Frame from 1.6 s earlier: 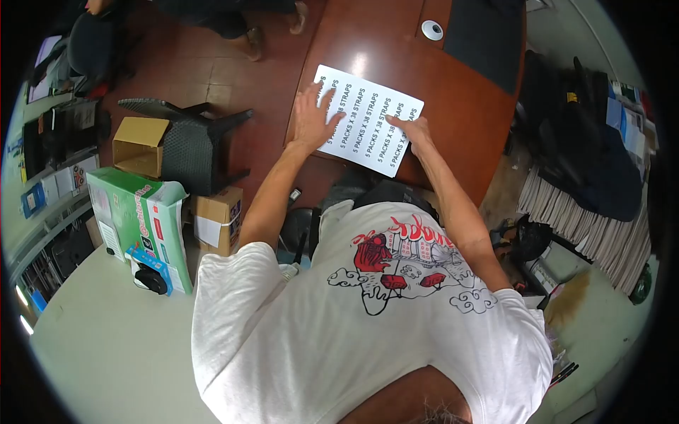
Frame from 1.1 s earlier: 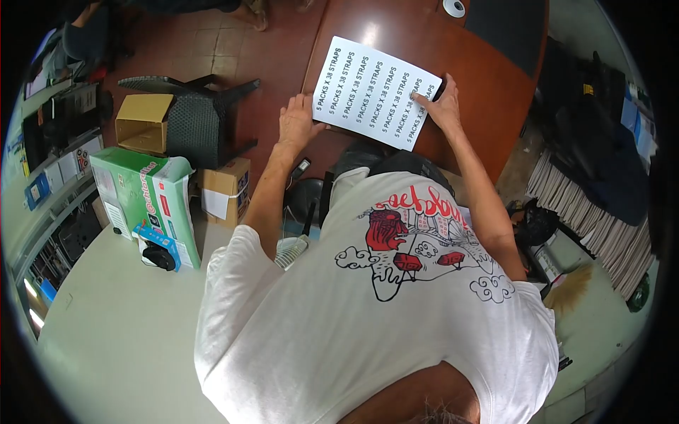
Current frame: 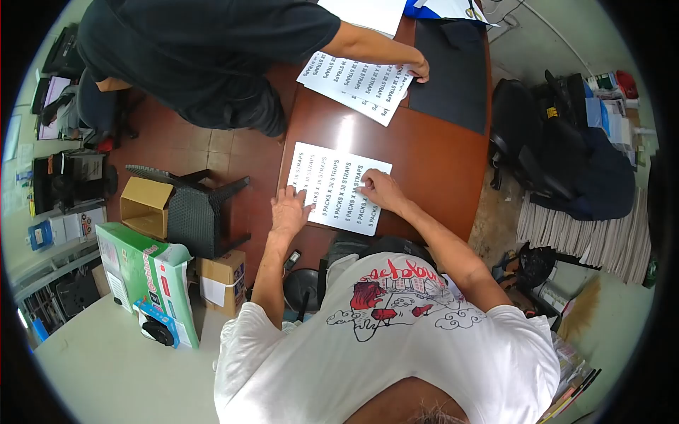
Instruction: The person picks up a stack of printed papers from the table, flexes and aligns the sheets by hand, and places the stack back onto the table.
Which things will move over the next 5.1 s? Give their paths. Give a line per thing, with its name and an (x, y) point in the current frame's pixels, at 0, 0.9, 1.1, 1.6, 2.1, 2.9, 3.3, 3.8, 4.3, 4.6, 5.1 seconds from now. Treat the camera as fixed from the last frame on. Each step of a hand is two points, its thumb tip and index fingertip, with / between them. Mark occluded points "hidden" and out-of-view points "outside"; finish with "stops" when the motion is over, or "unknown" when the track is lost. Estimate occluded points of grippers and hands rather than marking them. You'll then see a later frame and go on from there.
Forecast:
thin stack of printed white sheets: (355, 83) (355, 83) (355, 83) (355, 68) (353, 64) (459, 144) (439, 118) (427, 114) (434, 119) (433, 118) (459, 122)
left hand: (311, 207)/(303, 195) (402, 136)/(381, 141) (378, 118)/(364, 127) (380, 92)/(371, 102) (374, 82)/(367, 85) (446, 193)/(440, 176) (445, 158)/(429, 156) (435, 141)/(427, 145) (434, 152)/(425, 153) (440, 138)/(435, 138) (461, 163)/(442, 162)
right hand: (361, 190)/(368, 183) (470, 161)/(473, 150) (472, 143)/(472, 130) (457, 110)/(455, 98) (458, 111)/(456, 100) (496, 121)/(492, 118) (471, 95)/(460, 86) (447, 90)/(439, 81) (449, 91)/(445, 87) (445, 99)/(439, 93) (481, 90)/(468, 73)

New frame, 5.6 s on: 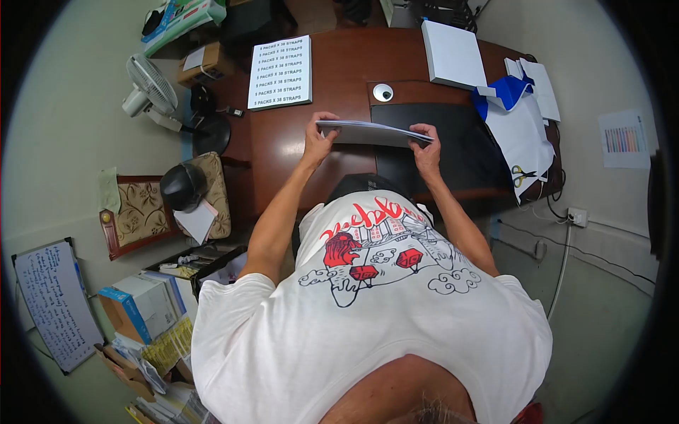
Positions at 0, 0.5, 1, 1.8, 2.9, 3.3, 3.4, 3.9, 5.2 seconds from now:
thin stack of printed white sheets: (373, 132) (369, 127) (366, 128) (364, 129) (374, 99) (375, 93) (375, 104) (363, 99) (367, 116)
left hand: (336, 128)/(333, 118) (330, 109)/(315, 97) (348, 140)/(341, 134) (346, 134)/(338, 122) (349, 107)/(343, 92) (355, 90)/(348, 84) (354, 91)/(348, 83) (360, 124)/(366, 113) (322, 116)/(318, 110)
right hand: (411, 138)/(416, 128) (407, 130)/(408, 125) (389, 143)/(390, 141) (386, 133)/(390, 120) (402, 114)/(405, 105) (406, 101)/(410, 95) (406, 101)/(409, 95) (422, 105)/(397, 108) (408, 126)/(410, 115)

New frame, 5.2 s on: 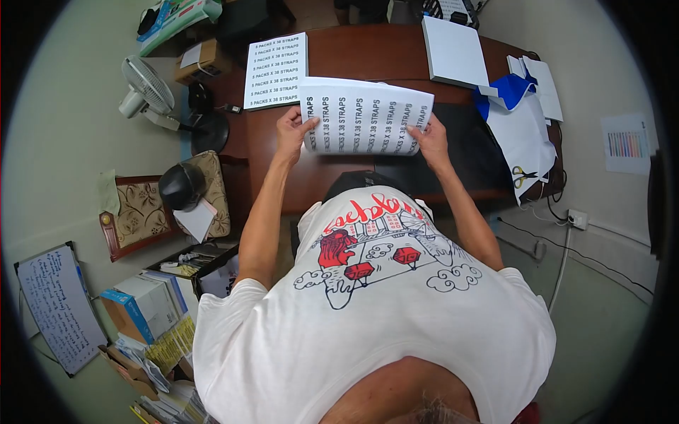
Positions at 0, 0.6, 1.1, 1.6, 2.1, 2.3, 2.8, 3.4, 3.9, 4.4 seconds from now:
thin stack of printed white sheets: (364, 119) (361, 137) (369, 141) (364, 143) (371, 143) (376, 142) (369, 120) (365, 120) (329, 117) (276, 67)
left hand: (317, 119)/(314, 113) (326, 138)/(321, 136) (331, 148)/(323, 145) (328, 148)/(324, 139) (341, 133)/(335, 125) (350, 137)/(340, 129) (329, 114)/(332, 112) (332, 118)/(327, 111) (279, 91)/(274, 87) (231, 199)/(231, 198)
right hand: (407, 128)/(409, 117) (395, 144)/(402, 135) (403, 146)/(412, 138) (401, 145)/(408, 145) (401, 145)/(407, 140) (396, 138)/(405, 134) (411, 117)/(412, 113) (404, 126)/(408, 121) (374, 127)/(374, 117) (297, 87)/(303, 79)

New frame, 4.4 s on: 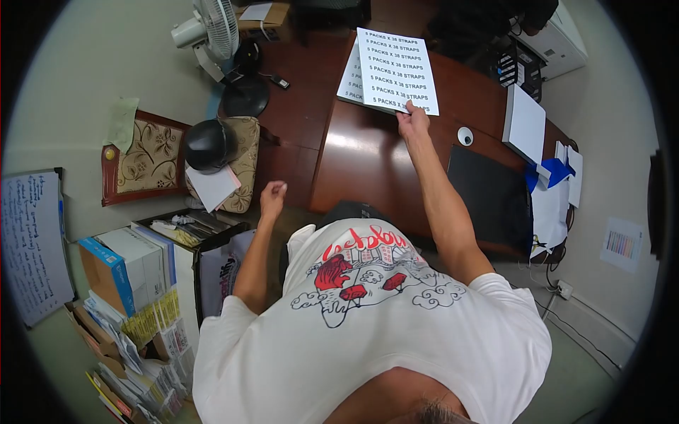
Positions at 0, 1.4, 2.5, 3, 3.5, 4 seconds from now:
thin stack of printed white sheets: (396, 72) (378, 71) stops
left hand: (285, 184)/(283, 182) (324, 122)/(315, 102) (344, 100)/(335, 95) (328, 159)/(314, 148) (332, 161)/(317, 158) (332, 161)/(318, 160)
right hand: (407, 101)/(413, 96) (398, 115)/(413, 111) (399, 114)/(408, 114) (429, 189)/(442, 179) (456, 198)/(472, 188) (456, 199)/(472, 188)

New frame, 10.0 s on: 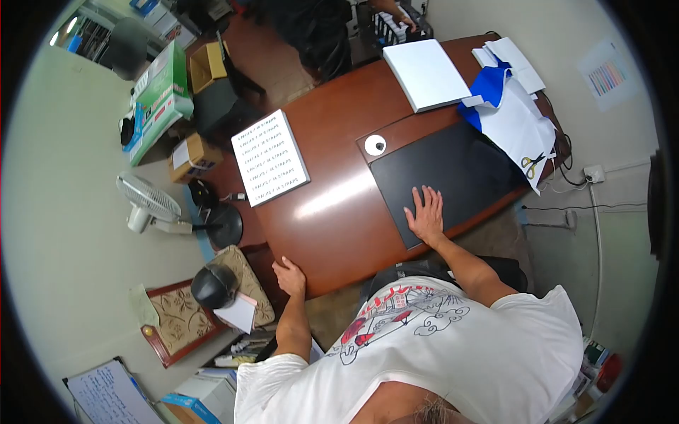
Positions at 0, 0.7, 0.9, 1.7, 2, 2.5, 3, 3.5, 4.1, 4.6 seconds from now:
left hand: (284, 257)/(277, 262) (284, 257)/(276, 262) (283, 257)/(276, 262) (283, 257)/(275, 262) (283, 257)/(275, 262) (283, 258)/(276, 263) (311, 238)/(294, 238) (378, 172)/(363, 163) unknown

